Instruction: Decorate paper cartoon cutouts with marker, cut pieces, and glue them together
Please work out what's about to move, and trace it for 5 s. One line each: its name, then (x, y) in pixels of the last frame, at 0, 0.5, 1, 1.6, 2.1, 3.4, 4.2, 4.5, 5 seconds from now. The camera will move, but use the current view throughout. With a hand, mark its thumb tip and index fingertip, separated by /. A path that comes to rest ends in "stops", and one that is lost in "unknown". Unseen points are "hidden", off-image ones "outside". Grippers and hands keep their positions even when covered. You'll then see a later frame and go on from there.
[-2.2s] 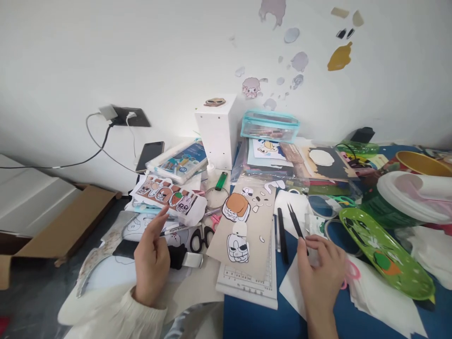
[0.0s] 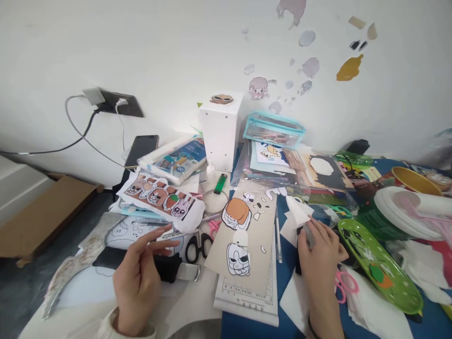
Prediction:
left hand: (150, 244)/(160, 233) (148, 245)/(162, 232) (148, 248)/(164, 233) (150, 248)/(167, 233) (152, 250)/(168, 234) (153, 252)/(172, 236) (178, 240)/(182, 234) (175, 238)/(177, 229) (176, 238)/(178, 227)
right hand: (305, 230)/(304, 221) (300, 230)/(299, 223) (296, 231)/(294, 224) (242, 220)/(239, 212) (250, 212)/(245, 211) (278, 260)/(277, 256) (296, 226)/(294, 223) (277, 187)/(281, 183) (285, 195)/(289, 192)

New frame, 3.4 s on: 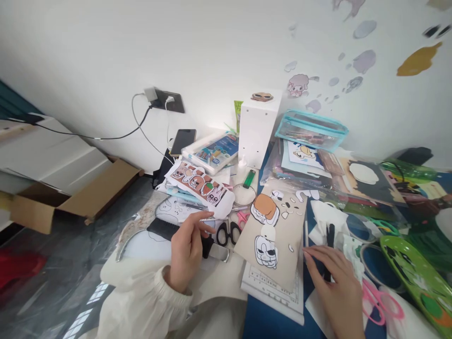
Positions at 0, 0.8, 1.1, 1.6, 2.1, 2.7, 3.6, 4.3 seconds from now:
left hand: (195, 226)/(209, 216) (213, 221)/(215, 216) (210, 219)/(211, 212) (211, 219)/(212, 210) (213, 213)/(210, 204) (215, 207)/(211, 199) (209, 186)/(221, 182) (206, 200)/(216, 193)
right hand: (307, 258)/(305, 254) (332, 228)/(329, 225) (309, 188)/(314, 184) (319, 196)/(323, 194) (306, 182)/(311, 177) (307, 188)/(312, 184) (324, 196)/(319, 192) (326, 197)/(321, 196)

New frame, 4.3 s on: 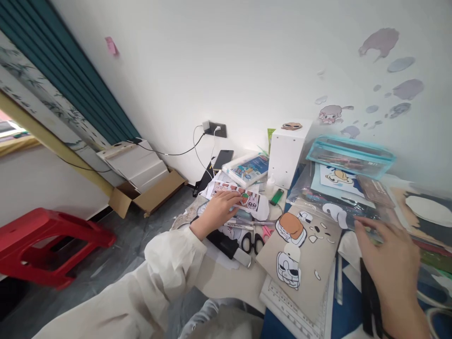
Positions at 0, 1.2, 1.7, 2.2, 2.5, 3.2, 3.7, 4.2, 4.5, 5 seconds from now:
left hand: (237, 207)/(245, 202) (200, 194)/(206, 192) (262, 213)/(268, 213) (291, 223)/(298, 221) (302, 234)/(303, 230) (300, 233)/(302, 233) (300, 232)/(303, 232) (300, 232)/(303, 232) (300, 230)/(303, 232) (301, 228)/(304, 232)

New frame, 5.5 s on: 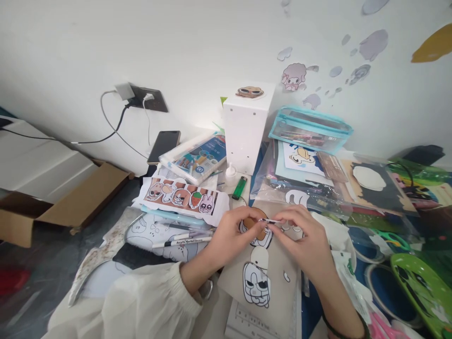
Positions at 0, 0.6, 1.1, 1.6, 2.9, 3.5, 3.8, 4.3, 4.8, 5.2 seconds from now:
orange bread-shaped paper cutout: (256, 232) (256, 232) (256, 232) (256, 232) (256, 232) (258, 225) (256, 223) stops
small white cartoon face cutout: (269, 221) (269, 224) (268, 224) (315, 213) (273, 205) stops
left hand: (268, 221)/(267, 227) (267, 223)/(266, 227) (266, 221)/(266, 228) (262, 220)/(267, 217) (244, 215)/(251, 209) (240, 219)/(251, 209) (241, 220)/(251, 210) (243, 219)/(252, 210) stops
right hand: (272, 222)/(273, 223) (278, 220)/(276, 225) (277, 221)/(274, 225) (307, 208)/(303, 217) (279, 209)/(280, 204) (259, 236)/(258, 215) (261, 237)/(258, 233) (259, 240)/(254, 246) stops

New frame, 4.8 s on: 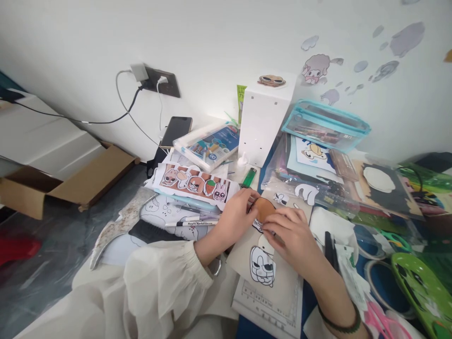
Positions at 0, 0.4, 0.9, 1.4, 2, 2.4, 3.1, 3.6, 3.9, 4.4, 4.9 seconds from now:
left hand: (254, 207)/(261, 199) (254, 207)/(261, 200) (255, 207)/(262, 201) (254, 207)/(262, 202) (255, 217)/(265, 204) (253, 218)/(268, 207) (252, 207)/(265, 205) (251, 300)/(264, 298) (248, 299)/(262, 294) (246, 305)/(263, 300) (253, 305)/(266, 292)
right hand: (266, 226)/(262, 232) (268, 226)/(264, 234) (268, 227)/(265, 234) (268, 227)/(266, 235) (268, 227)/(266, 235) (266, 230)/(264, 236) (299, 230)/(298, 234) (273, 298)/(275, 294) (263, 283)/(264, 271) (269, 285)/(269, 290) (289, 290)/(287, 294)

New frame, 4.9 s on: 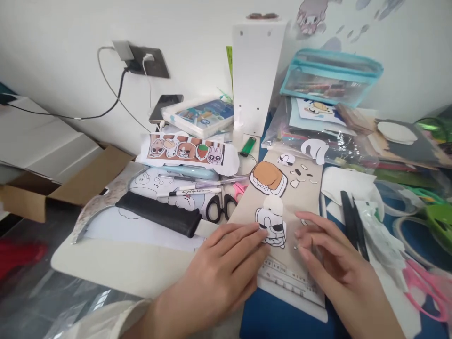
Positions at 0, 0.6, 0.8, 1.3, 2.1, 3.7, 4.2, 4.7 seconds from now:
black tweezers: (360, 229) (360, 229) (360, 229) (360, 229) (360, 229) (360, 229) (360, 229) (355, 218)
right hand: (302, 248)/(299, 253) (285, 248)/(280, 251) (284, 246)/(279, 249) (282, 247)/(278, 248) (301, 244)/(293, 243) (319, 269)/(310, 264) (376, 252)/(368, 249) (357, 227)/(358, 236)

